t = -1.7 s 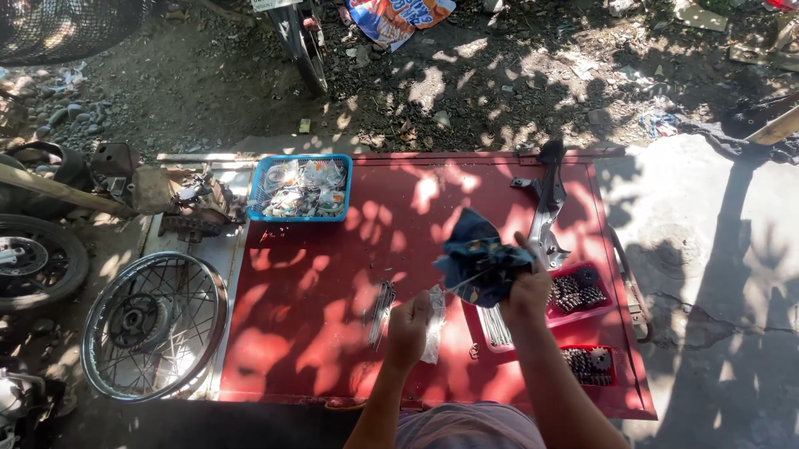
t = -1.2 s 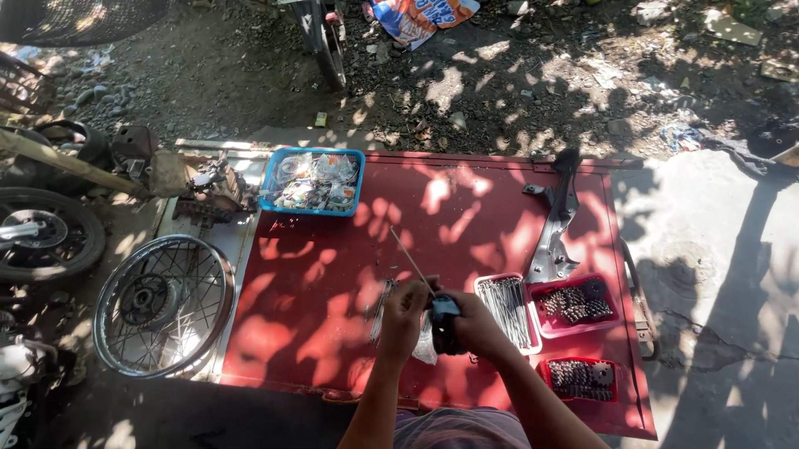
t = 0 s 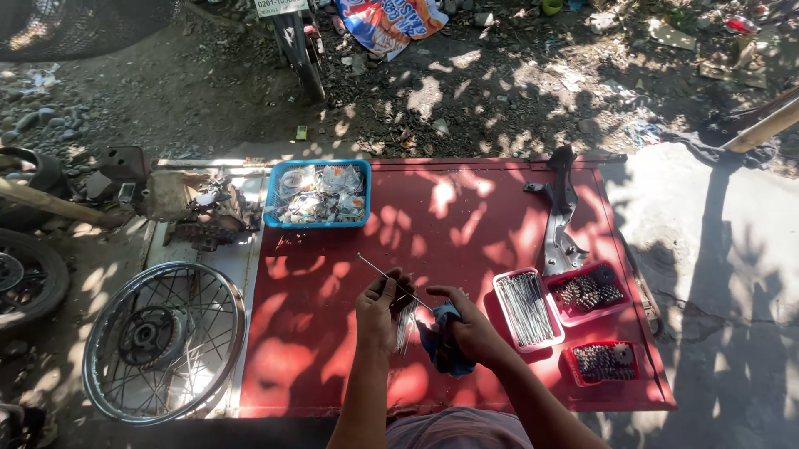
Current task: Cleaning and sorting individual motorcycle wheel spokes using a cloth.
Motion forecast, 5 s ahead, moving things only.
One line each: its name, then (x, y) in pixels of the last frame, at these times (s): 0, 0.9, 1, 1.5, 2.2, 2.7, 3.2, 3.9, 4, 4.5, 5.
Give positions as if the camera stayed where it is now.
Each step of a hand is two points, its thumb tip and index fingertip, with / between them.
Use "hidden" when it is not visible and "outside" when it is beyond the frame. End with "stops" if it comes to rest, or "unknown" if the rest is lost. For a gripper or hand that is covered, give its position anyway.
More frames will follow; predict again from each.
blue cloth rag: (446, 342) (430, 342) (436, 340) (477, 328) (517, 374) (494, 368) (453, 383) (427, 401) (430, 402) (429, 386) (453, 345)
metal wheel spoke: (396, 283) (385, 292) (389, 291) (437, 290) (506, 329) (524, 312) hidden hidden hidden hidden hidden
metal wheel spoke: hidden hidden hidden hidden hidden hidden hidden hidden hidden (421, 334) (417, 307)
left hand: (392, 282)/(398, 274) (382, 284)/(384, 289) (380, 282)/(386, 285) (443, 293)/(449, 287) (512, 331)/(512, 347) (476, 331)/(483, 351) (438, 351)/(444, 358) (416, 350)/(414, 355) (418, 353)/(419, 357) (424, 350)/(417, 349) (423, 309)/(429, 314)
right hand: (446, 328)/(429, 294) (446, 326)/(436, 307) (453, 331)/(441, 307) (507, 312)/(469, 306) (510, 318)/(507, 325) (518, 300)/(524, 303) (451, 379)/(445, 372) (418, 362)/(423, 363) (419, 363)/(424, 365) (423, 356)/(425, 359) (464, 309)/(463, 314)

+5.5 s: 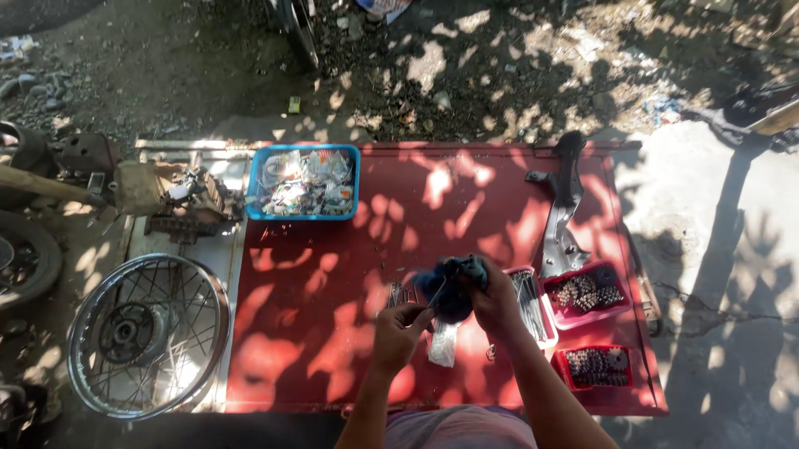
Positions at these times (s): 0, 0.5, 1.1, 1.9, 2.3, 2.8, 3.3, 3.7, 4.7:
blue cloth rag: (452, 287) (477, 306) (468, 308) (449, 315) (415, 369) (416, 357) (443, 319) (497, 312) (487, 296)
metal wheel spoke: (437, 294) (436, 298) (430, 303) (430, 298) (365, 290) (395, 258) (451, 322) (492, 309) (463, 337)
metal wheel spoke: hidden hidden hidden (343, 293) (343, 270) hidden hidden hidden hidden
left hand: (431, 314)/(436, 313) (401, 306)/(406, 316) (402, 313)/(407, 321) (367, 312)/(368, 304) (351, 283)/(362, 287) (399, 307)/(411, 311) (451, 338)/(456, 350) (457, 343)/(469, 353) (436, 364)/(447, 350)
right hand: (464, 283)/(461, 261) (482, 278)/(477, 283) (486, 285)/(474, 294) (477, 286)/(466, 294) (441, 325)/(431, 330) (411, 331)/(410, 347) (470, 313)/(460, 318) (517, 300)/(512, 284) (538, 281)/(524, 275)

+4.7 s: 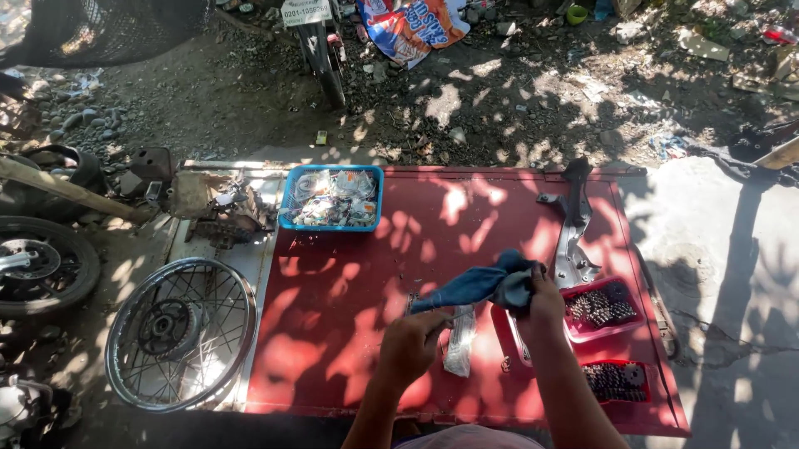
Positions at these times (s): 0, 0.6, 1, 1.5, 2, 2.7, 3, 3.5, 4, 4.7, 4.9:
blue cloth rag: (489, 283) (450, 298) (472, 285) (478, 339) (524, 367) (503, 366) (498, 370) (499, 369) (495, 356) (470, 296) (471, 304)
metal wheel spoke: (467, 312) (466, 282) (461, 283) (433, 305) (464, 331) (506, 342) (505, 332) (512, 323) hidden hidden hidden
metal wheel spoke: hidden hidden hidden (399, 282) (445, 313) (484, 340) (484, 345) (484, 352) (474, 333) (461, 303) (452, 297)
left hand: (442, 325)/(451, 315) (428, 313)/(437, 307) (414, 305)/(425, 316) (408, 296)/(420, 294) (468, 321)/(470, 325) (498, 340)/(496, 345) (491, 350)/(485, 353) (493, 343)/(489, 348) (478, 331)/(485, 334) (463, 301)/(459, 325) (451, 291)/(445, 320)
right hand: (534, 267)/(522, 263) (468, 286)/(456, 285) (517, 267)/(504, 264) (483, 330)/(474, 325) (522, 376)/(507, 368) (506, 351)/(507, 358) (505, 343)/(508, 353) (505, 339)/(509, 349) (509, 329)/(508, 336) (477, 297)/(481, 303) (475, 279)/(479, 294)

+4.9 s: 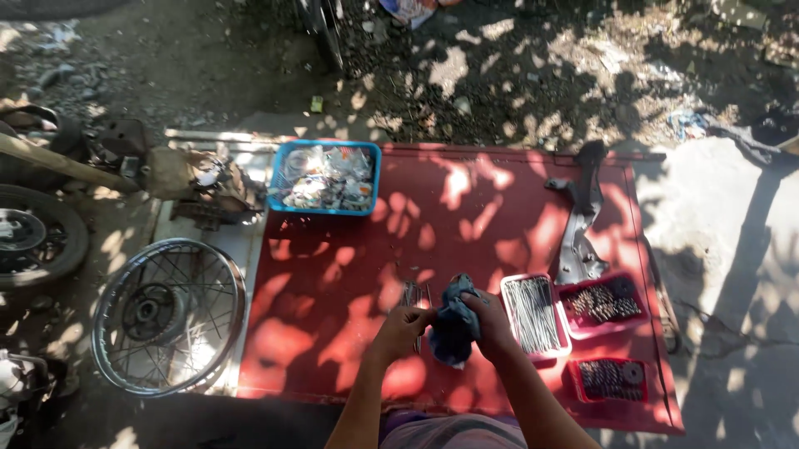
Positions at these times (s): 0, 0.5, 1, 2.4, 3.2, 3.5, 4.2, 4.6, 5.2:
blue cloth rag: (454, 323) (497, 290) (499, 295) (478, 316) (508, 273) (502, 274) (508, 275) (497, 273) (488, 277)
metal wheel spoke: (434, 313) (458, 311) (481, 296) (424, 264) (500, 311) (463, 280) (493, 311) (471, 299) (509, 353)
left hand: (434, 306)/(426, 338) (426, 332)/(423, 336) (358, 349)/(378, 293) (388, 228)/(406, 236) (481, 391)/(493, 377) (446, 308)/(444, 294) (482, 348)/(478, 359) (466, 311)/(436, 332) (493, 352)/(512, 343)
right hand: (460, 296)/(464, 313) (494, 305)/(499, 304) (543, 279)/(525, 283) (489, 321)/(493, 299) (531, 283)/(526, 268) (522, 281)/(520, 269) (512, 292)/(509, 264) (511, 284)/(511, 271) (502, 303)/(502, 269)

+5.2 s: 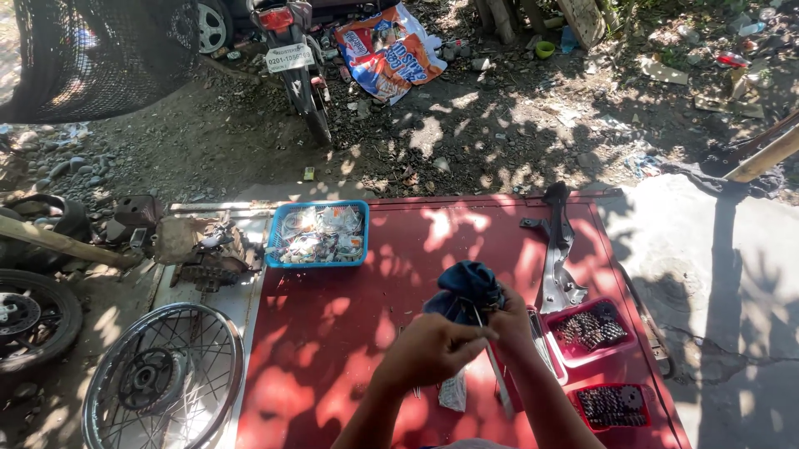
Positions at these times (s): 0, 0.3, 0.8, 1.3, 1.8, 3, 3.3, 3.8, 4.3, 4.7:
blue cloth rag: (464, 293) (480, 287) (467, 293) (448, 324) (441, 303) (414, 315) (413, 314) (393, 315) (390, 332) (432, 329)
metal wheel spoke: (491, 354) (429, 302) (500, 365) (389, 283) (367, 300) (379, 316) (374, 322) (374, 325) (374, 342) (403, 318)
left hand: (473, 346)/(489, 338) (432, 322)/(432, 306) (474, 361)/(495, 334) (404, 290)/(420, 297) (380, 295)/(397, 304) (350, 326)/(353, 343) (358, 328)/(359, 340) (355, 335)/(363, 337) (366, 346)/(380, 344) (372, 317)/(380, 334)
right hand: (481, 315)/(476, 284) (486, 290)/(478, 278) (483, 309)/(478, 278) (460, 319)/(457, 312) (455, 326)/(456, 290) (443, 299)/(432, 295) (439, 305)/(425, 299) (429, 301)/(417, 302) (429, 314)/(415, 321) (460, 303)/(440, 313)

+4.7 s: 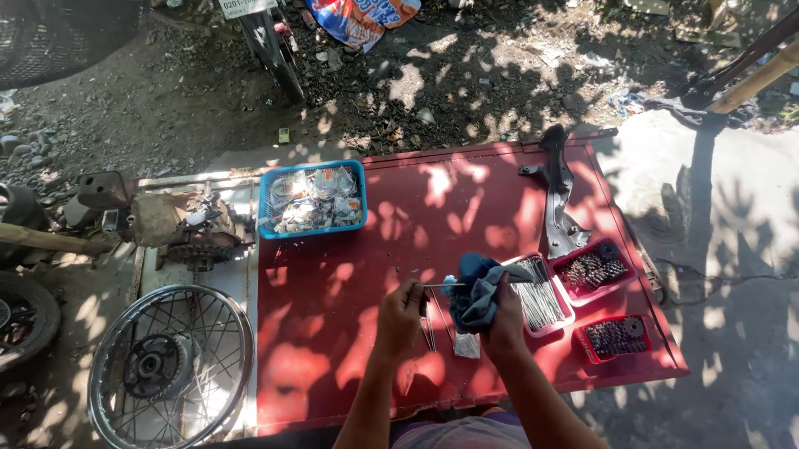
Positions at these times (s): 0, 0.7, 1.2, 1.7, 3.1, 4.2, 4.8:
blue cloth rag: (478, 293) (526, 347) (525, 376) (511, 363) (498, 384) (463, 402) (459, 402)
metal wheel spoke: (449, 286) (491, 313) (514, 337) hidden hidden hidden hidden
left hand: (419, 289)/(428, 305) (479, 303)/(478, 321) (503, 343)/(501, 347) (493, 349)/(497, 355) (474, 365)/(477, 374) (428, 368)/(431, 369) (427, 374)/(429, 381)
right hand: (506, 265)/(485, 277) (516, 322)/(514, 323) (522, 357)/(522, 364) (509, 341)/(511, 350) (485, 355)/(485, 363) (436, 377)/(434, 378) (431, 377)/(432, 376)

